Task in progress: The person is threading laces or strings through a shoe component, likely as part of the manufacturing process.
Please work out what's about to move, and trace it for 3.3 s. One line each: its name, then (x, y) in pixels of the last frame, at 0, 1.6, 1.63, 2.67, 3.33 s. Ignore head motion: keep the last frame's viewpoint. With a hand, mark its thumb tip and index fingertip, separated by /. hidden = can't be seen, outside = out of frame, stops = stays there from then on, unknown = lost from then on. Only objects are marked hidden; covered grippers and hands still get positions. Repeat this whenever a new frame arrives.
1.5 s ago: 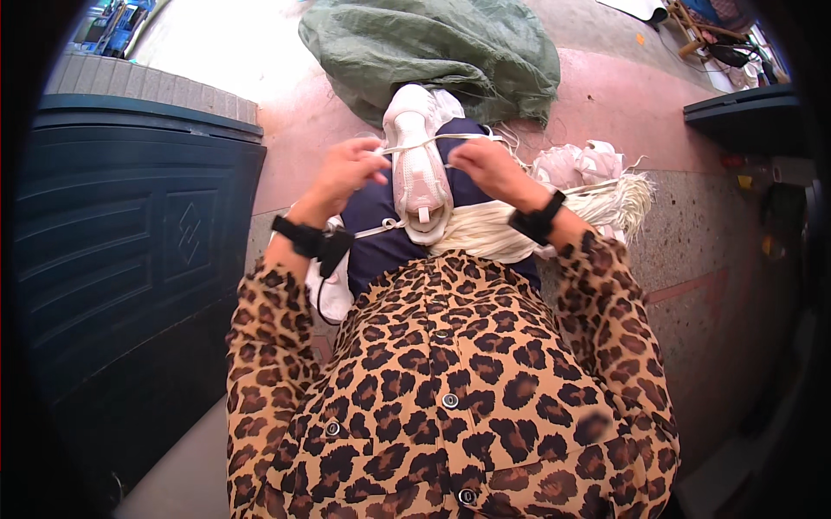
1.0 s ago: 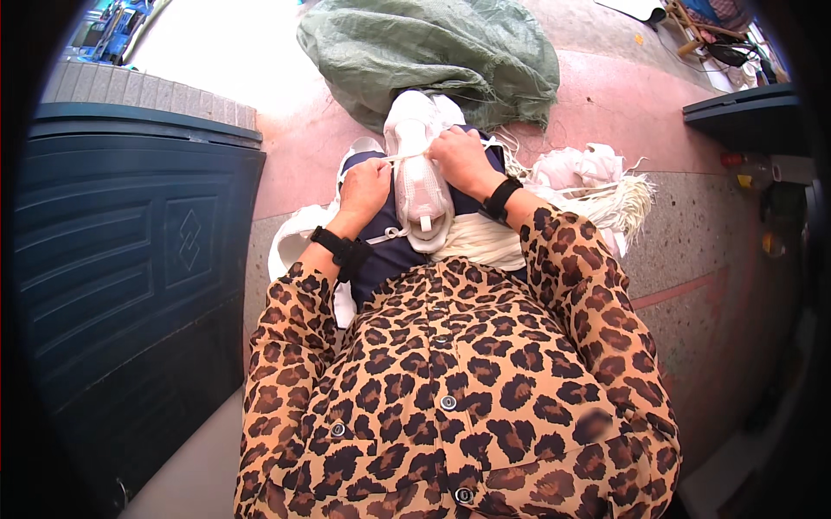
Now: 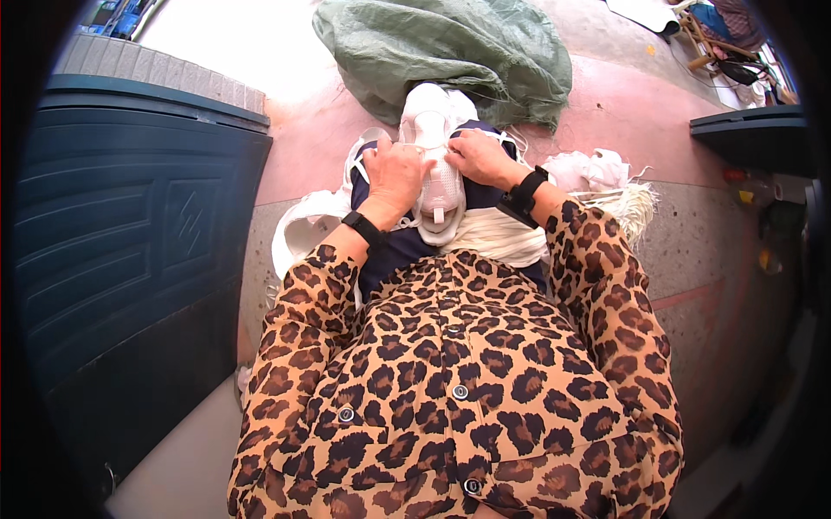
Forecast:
white shoelace: (432, 151) (536, 140) (536, 136) (460, 143) (435, 150)
left hand: (423, 161)/(411, 159) (419, 163)/(417, 159) (418, 163)/(417, 159) (476, 200)/(477, 196) (434, 162)/(436, 172)
right hand: (447, 158)/(456, 154) (777, 125)/(774, 135) (748, 110)/(742, 116) (485, 165)/(476, 165) (440, 155)/(428, 152)

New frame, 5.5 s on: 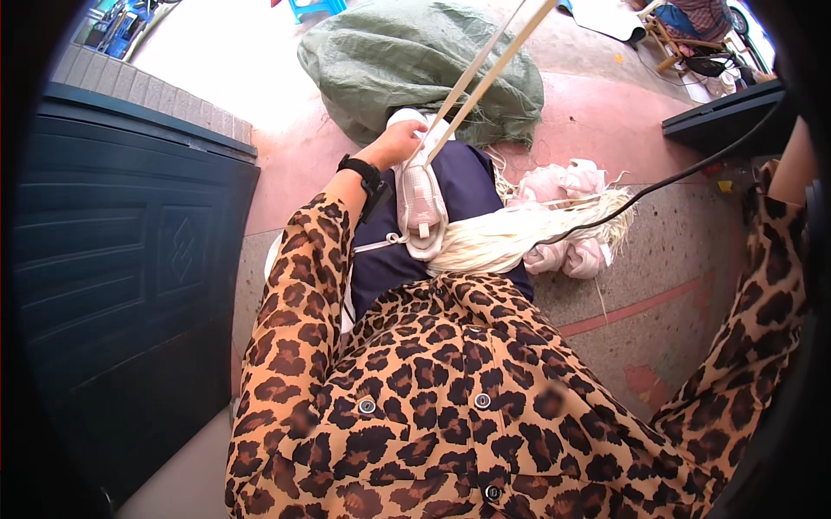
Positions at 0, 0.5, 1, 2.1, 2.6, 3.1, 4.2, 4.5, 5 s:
white shoelace: (457, 110) (488, 114) (535, 122) (467, 92) (473, 105) (438, 165) (414, 174) stops
left hand: (422, 146)/(425, 137) (419, 161)/(417, 163) (428, 167)/(424, 164) (397, 150)/(403, 140) (426, 154)/(430, 147) (120, 221)/(121, 235) (393, 182)/(388, 188) (397, 186)/(396, 187) (409, 199)/(393, 194)

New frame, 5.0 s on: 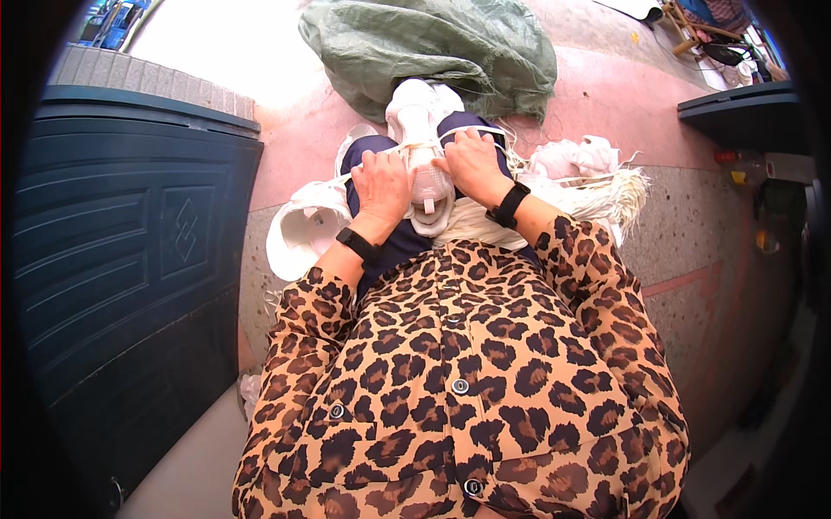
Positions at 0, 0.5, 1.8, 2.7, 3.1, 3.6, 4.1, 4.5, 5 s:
white shoelace: (422, 147) (424, 146) (507, 128) (431, 142) (415, 142) (480, 111) (429, 140) (424, 156) (425, 153)
left hand: (412, 172)/(395, 167) (401, 165)/(397, 162) (424, 130)/(423, 121) (413, 139)/(410, 135) (380, 142)/(378, 143) (409, 132)/(407, 130) (284, 90)/(295, 94) (252, 135)/(266, 139) (398, 172)/(399, 170)

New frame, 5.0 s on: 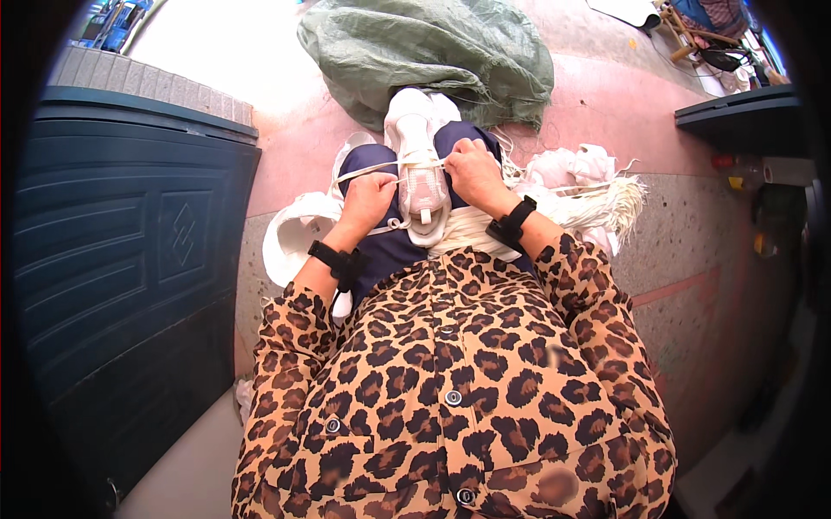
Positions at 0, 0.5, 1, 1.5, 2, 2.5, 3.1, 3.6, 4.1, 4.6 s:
white shoelace: (421, 162) (419, 161) (420, 163) (432, 160) (444, 135) (526, 132) (461, 162) (412, 165) (413, 165) (453, 153)
left hand: (393, 182)/(394, 179) (394, 177)/(395, 177) (409, 189)/(395, 185) (426, 146)/(424, 135) (430, 134)/(421, 110) (430, 135)/(435, 120) (389, 170)/(386, 168) (397, 171)/(391, 177) (395, 171)/(392, 177) (381, 165)/(383, 159)
right hand: (454, 168)/(453, 168) (446, 167)/(451, 167) (438, 182)/(451, 176) (446, 176)/(448, 177) (436, 178)/(436, 174) unknown

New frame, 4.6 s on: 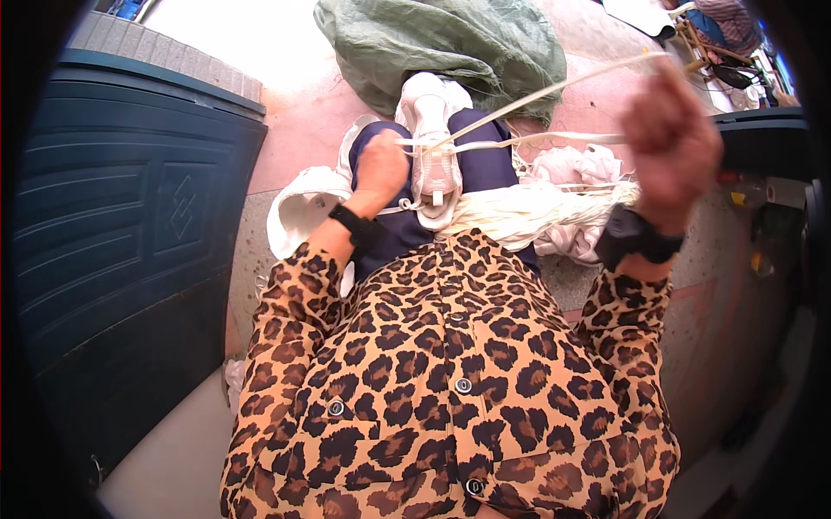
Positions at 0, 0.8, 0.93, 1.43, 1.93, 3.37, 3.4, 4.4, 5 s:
white shoelace: (474, 132) (513, 130) (474, 147) (436, 153) (439, 148) (439, 155) (440, 156) (436, 157) (436, 146)
left hand: (393, 144)/(396, 139) (435, 156)/(427, 159) (394, 121)/(395, 137) (313, 123)/(322, 128) (433, 170)/(431, 171) (430, 159)/(427, 161) (427, 163)/(424, 167) (444, 177)/(442, 179) (431, 158)/(430, 135)
right hand: (679, 76)/(676, 106) (755, 110)/(742, 91) (668, 71)/(641, 54) (465, 163)/(473, 169) (468, 169)/(476, 179) (466, 148)/(462, 157) (465, 151)/(460, 159) (447, 163)/(443, 158) (443, 157)/(438, 147)

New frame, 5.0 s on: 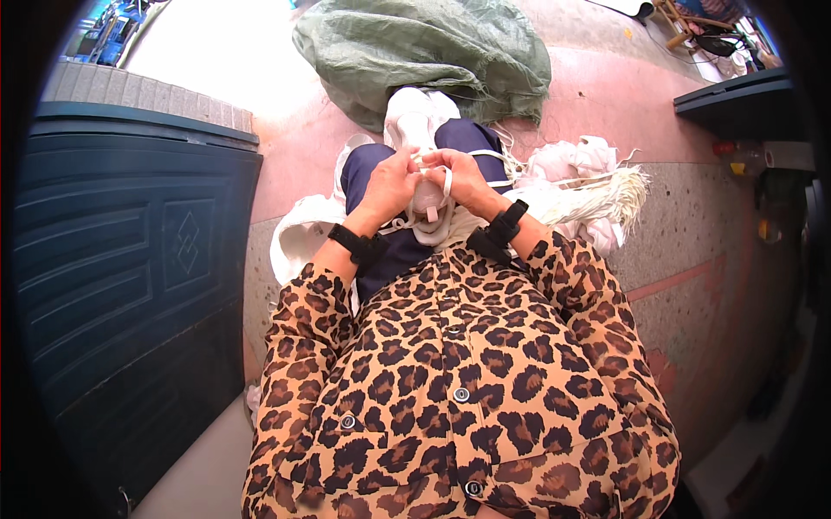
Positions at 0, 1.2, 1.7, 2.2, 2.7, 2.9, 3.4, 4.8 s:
white shoelace: (423, 162) (419, 170) (428, 167) (436, 161) (428, 160) (400, 177) (422, 171) (406, 169)
left hand: (419, 174)/(416, 152) (392, 181)/(394, 167) (418, 173)/(414, 166) (430, 169)/(427, 166) (417, 162)/(418, 156) (281, 128)/(296, 135) (326, 166)/(328, 163) (270, 162)/(281, 159)
right hand: (431, 172)/(426, 162) (449, 171)/(443, 162) (452, 165)/(447, 148) (448, 167)/(444, 151) (432, 157)/(423, 155) (439, 165)/(433, 159) (449, 171)/(445, 159) (465, 180)/(466, 181)

